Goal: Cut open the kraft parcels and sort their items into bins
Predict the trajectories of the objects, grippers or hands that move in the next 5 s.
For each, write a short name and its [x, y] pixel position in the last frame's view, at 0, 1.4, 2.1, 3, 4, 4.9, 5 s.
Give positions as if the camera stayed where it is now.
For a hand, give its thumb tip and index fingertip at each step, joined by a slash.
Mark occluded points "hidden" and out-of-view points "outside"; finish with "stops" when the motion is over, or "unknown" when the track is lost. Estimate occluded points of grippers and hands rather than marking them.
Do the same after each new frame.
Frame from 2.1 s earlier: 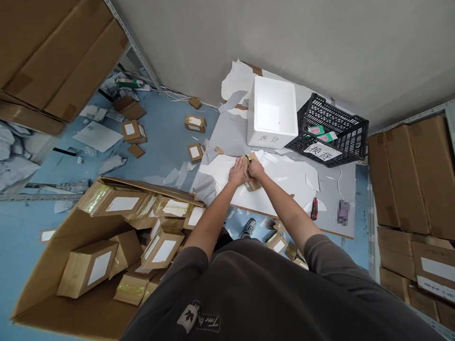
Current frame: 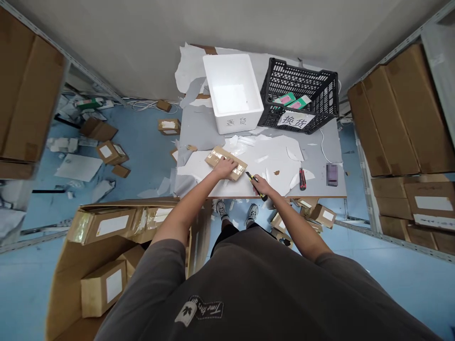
yellow and black utility knife: [256, 185] [252, 178] [253, 174] [257, 169] [243, 167] [254, 174] [253, 180]
left hand: [233, 180]/[238, 168] [237, 169]/[239, 162] [234, 171]/[237, 167] [234, 173]/[238, 167] [226, 170]/[214, 163] [232, 179]/[235, 170] [234, 178]/[236, 169]
right hand: [251, 181]/[253, 182] [250, 176]/[251, 181] [249, 177]/[250, 173] [252, 173]/[254, 170] [232, 170]/[239, 167] [247, 165]/[250, 169] [246, 172]/[251, 176]

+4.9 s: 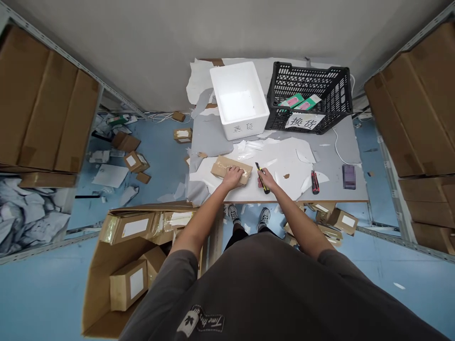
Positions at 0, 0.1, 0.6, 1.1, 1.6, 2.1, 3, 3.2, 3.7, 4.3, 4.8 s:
yellow and black utility knife: [262, 178] [262, 185] [262, 185] [267, 186] [260, 179] [257, 176] [267, 176] [262, 178] [271, 172] [279, 183] [279, 183]
left hand: [241, 183]/[243, 174] [243, 183]/[244, 173] [242, 184]/[242, 165] [242, 174]/[245, 167] [243, 173]/[243, 169] [243, 174]/[245, 169] [243, 175]/[245, 170] [243, 174]/[245, 170] [243, 174]/[245, 169] [245, 174]/[245, 169] [221, 163]/[222, 163]
right hand: [255, 169]/[259, 173] [255, 177]/[259, 181] [252, 178]/[256, 182] [259, 181]/[261, 185] [255, 180]/[256, 177] [255, 179]/[255, 176] [265, 177]/[264, 175] [260, 180]/[260, 178] [267, 174]/[268, 173] [266, 175]/[265, 178] [241, 166]/[247, 167]

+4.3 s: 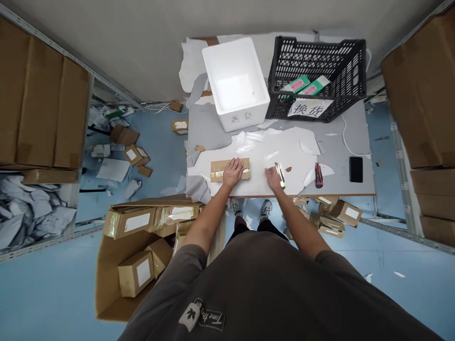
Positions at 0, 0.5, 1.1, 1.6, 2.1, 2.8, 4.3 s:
small kraft cardboard parcel: [230, 170] [230, 173] [221, 175] [223, 175] [229, 174] [228, 175] [232, 172]
left hand: [243, 168]/[244, 163] [218, 157]/[219, 157] [221, 178]/[224, 177] [227, 188]/[232, 187] [225, 182]/[226, 174] [236, 194]/[240, 193] [236, 191]/[240, 193]
right hand: [266, 169]/[265, 172] [240, 160]/[246, 161] [225, 165]/[235, 155] [230, 174]/[231, 157] [239, 167]/[246, 169] [230, 176]/[223, 170] unknown

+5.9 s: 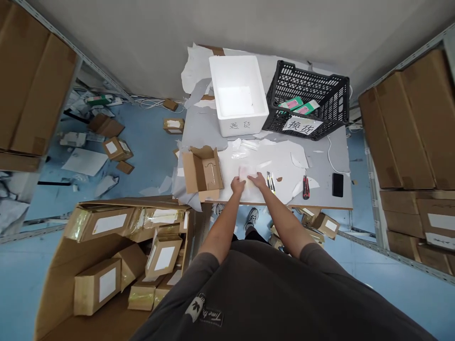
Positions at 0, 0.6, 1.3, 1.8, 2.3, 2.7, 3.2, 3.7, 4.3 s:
pink and yellow packet: [245, 173] [252, 177] [245, 178] [246, 178] [246, 179] [246, 178] [245, 178] [249, 163] [247, 157]
translucent white wrapping sheet: [247, 176] [247, 183] [244, 184] [258, 186] [254, 184] [249, 184] stops
right hand: [250, 173]/[255, 171] [248, 176]/[249, 176] [246, 180]/[250, 177] [267, 181]/[268, 182] [276, 178]/[277, 180] [249, 184]/[251, 179] [249, 182]/[251, 178] [254, 174]/[259, 165] [262, 178]/[262, 157]

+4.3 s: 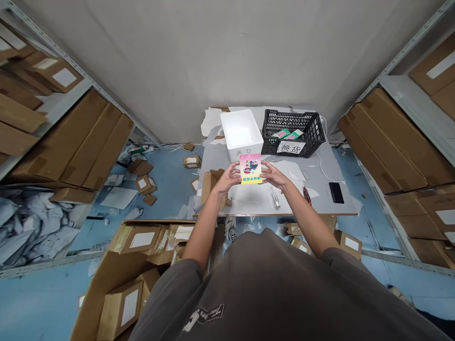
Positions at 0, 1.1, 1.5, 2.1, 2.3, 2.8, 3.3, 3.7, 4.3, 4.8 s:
pink and yellow packet: [250, 169] [247, 168] [250, 168] [243, 162] [243, 162] [249, 153] [240, 141] stops
left hand: [243, 179]/[240, 163] [239, 171]/[236, 159] [242, 171]/[239, 160] [239, 166]/[235, 152] [231, 165]/[230, 153] [235, 154]/[231, 137] [229, 127]/[222, 119] [235, 145]/[231, 134] [248, 199]/[244, 190] [246, 205]/[250, 201]
right hand: [260, 176]/[258, 164] [258, 173]/[257, 164] [259, 173]/[260, 164] [242, 171]/[244, 160] [242, 169]/[247, 158] [246, 152]/[251, 145] [249, 122]/[252, 120] [254, 143]/[259, 137] [265, 201]/[268, 197] [267, 203]/[265, 202]

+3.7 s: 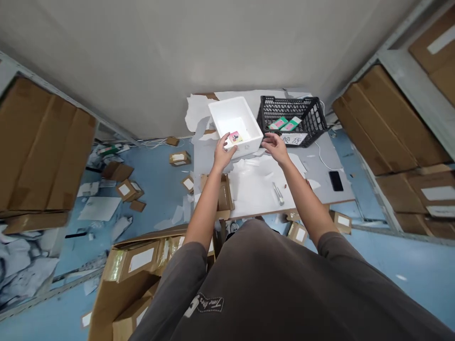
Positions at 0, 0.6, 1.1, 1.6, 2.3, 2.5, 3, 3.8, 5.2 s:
small kraft cardboard parcel: [221, 194] [221, 194] [221, 194] [221, 194] [225, 191] [228, 194] [275, 177] [383, 224] hidden
translucent white wrapping sheet: [257, 193] [259, 195] [259, 194] [243, 181] [225, 187] [228, 188] [274, 177] [382, 222] hidden
left hand: [237, 145]/[229, 132] [251, 198]/[246, 188] [251, 205]/[254, 200] [238, 202]/[236, 192] [221, 211]/[224, 209] [222, 210]/[225, 210] [265, 199]/[264, 200] [374, 222]/[382, 214] [334, 181]/[330, 171]
right hand: [261, 143]/[264, 134] [270, 198]/[272, 193] [271, 200]/[269, 199] [248, 188]/[250, 183] [230, 205]/[227, 199] [235, 213]/[233, 203] [277, 206]/[281, 193] [382, 235]/[394, 227] [330, 179]/[338, 177]

